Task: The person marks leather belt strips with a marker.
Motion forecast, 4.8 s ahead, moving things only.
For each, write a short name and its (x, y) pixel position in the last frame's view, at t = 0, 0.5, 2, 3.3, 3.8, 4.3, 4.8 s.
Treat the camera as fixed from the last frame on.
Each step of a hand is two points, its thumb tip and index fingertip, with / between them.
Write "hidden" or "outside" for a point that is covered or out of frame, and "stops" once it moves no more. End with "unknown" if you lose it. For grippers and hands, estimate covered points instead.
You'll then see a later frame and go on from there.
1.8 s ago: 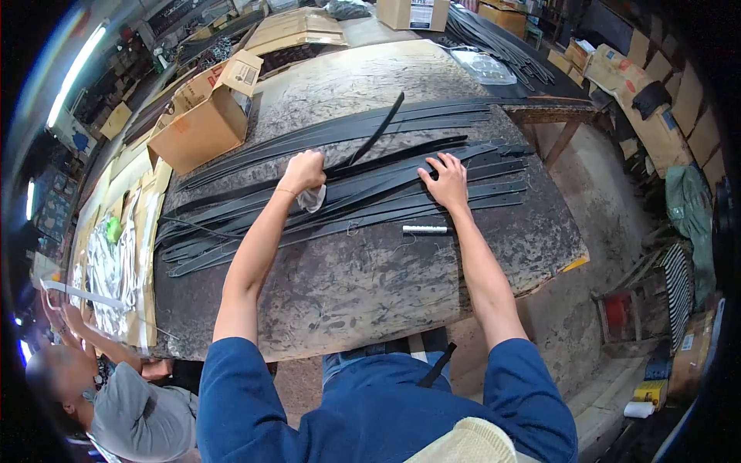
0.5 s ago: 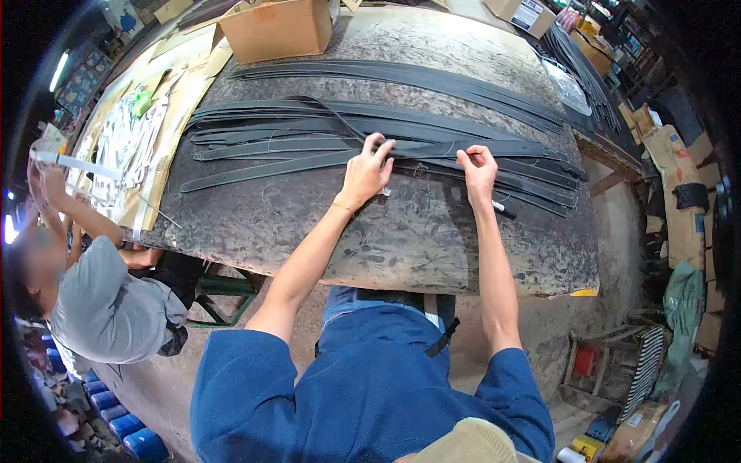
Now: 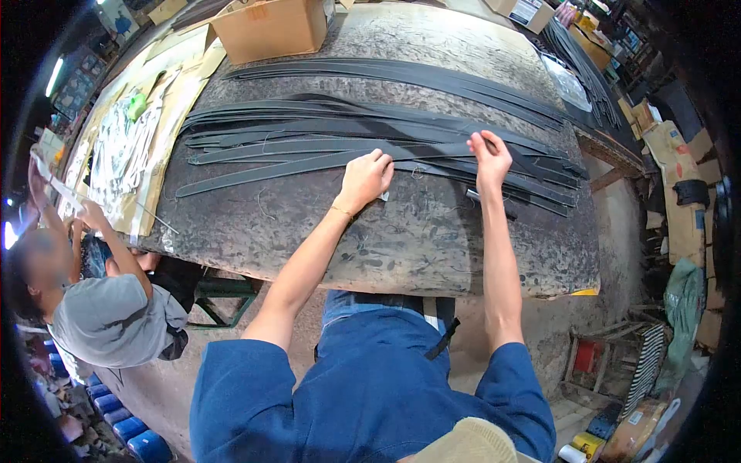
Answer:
crumpled white cloth: (383, 196) (383, 195) (312, 193) (295, 189) (290, 190) (295, 191) (300, 189)
black leather belt strip: (411, 137) (395, 95) stops
black leather belt strip: hidden (372, 116) (372, 116) (372, 116) (418, 126) (423, 107) (433, 83)
left hand: (392, 166)/(388, 165) (391, 164)/(388, 162) (297, 176)/(287, 180) (283, 161)/(279, 158) stops
right hand: (475, 134)/(480, 130) (445, 122)/(448, 110) (539, 116)/(538, 109) (494, 125)/(493, 124) (495, 126)/(492, 122) (497, 105)/(494, 99) (575, 87)/(576, 81)

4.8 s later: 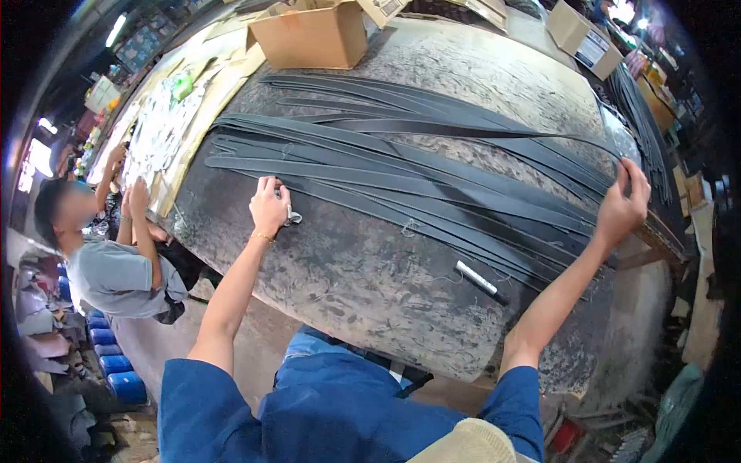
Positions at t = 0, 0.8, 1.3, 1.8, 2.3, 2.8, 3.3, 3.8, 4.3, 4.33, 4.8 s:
crumpled white cloth: (293, 218) (289, 217) (288, 216) (292, 217) (292, 206) (293, 204) (295, 202) (451, 215) (275, 178) (274, 183) (278, 245)
black leather belt strip: (446, 130) (442, 156) (441, 146) (441, 146) (434, 141) (422, 118) (466, 86) (645, 184) (373, 159) (375, 173) (366, 224)
left hand: (283, 186)/(280, 184) (283, 186)/(279, 182) (285, 186)/(280, 182) (285, 186)/(280, 182) (293, 175)/(287, 177) (291, 173)/(285, 176) (288, 175)/(284, 176) (455, 176)/(462, 149) (260, 144)/(268, 124) (260, 155)/(269, 136) (282, 247)/(277, 234)
right hand: (620, 164)/(623, 156) (553, 224)/(553, 223) (563, 417)/(603, 330) (520, 176)/(523, 157) (483, 166)/(488, 154) (526, 126)/(526, 113) unknown

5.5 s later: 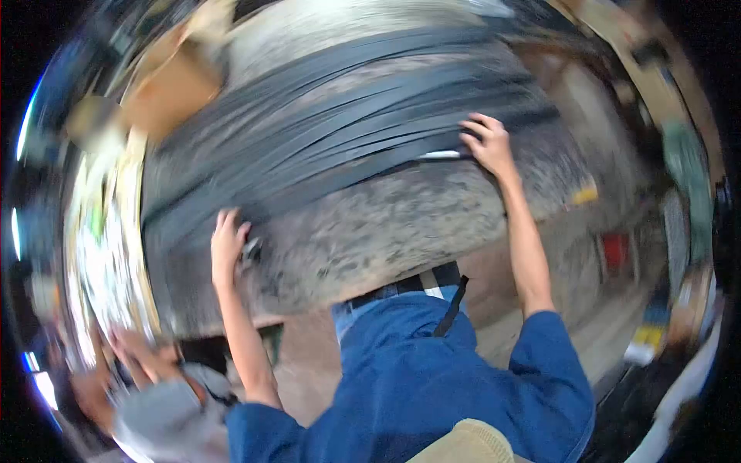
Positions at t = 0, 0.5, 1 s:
crumpled white cloth: (250, 249) (155, 170) (374, 219)
black leather belt strip: (361, 171) (343, 145) (357, 155)
left hand: (245, 224)/(236, 211) (155, 142)/(152, 131) (391, 188)/(393, 172)
right hand: (465, 136)/(465, 123) (434, 150)/(432, 144) (446, 151)/(444, 141)

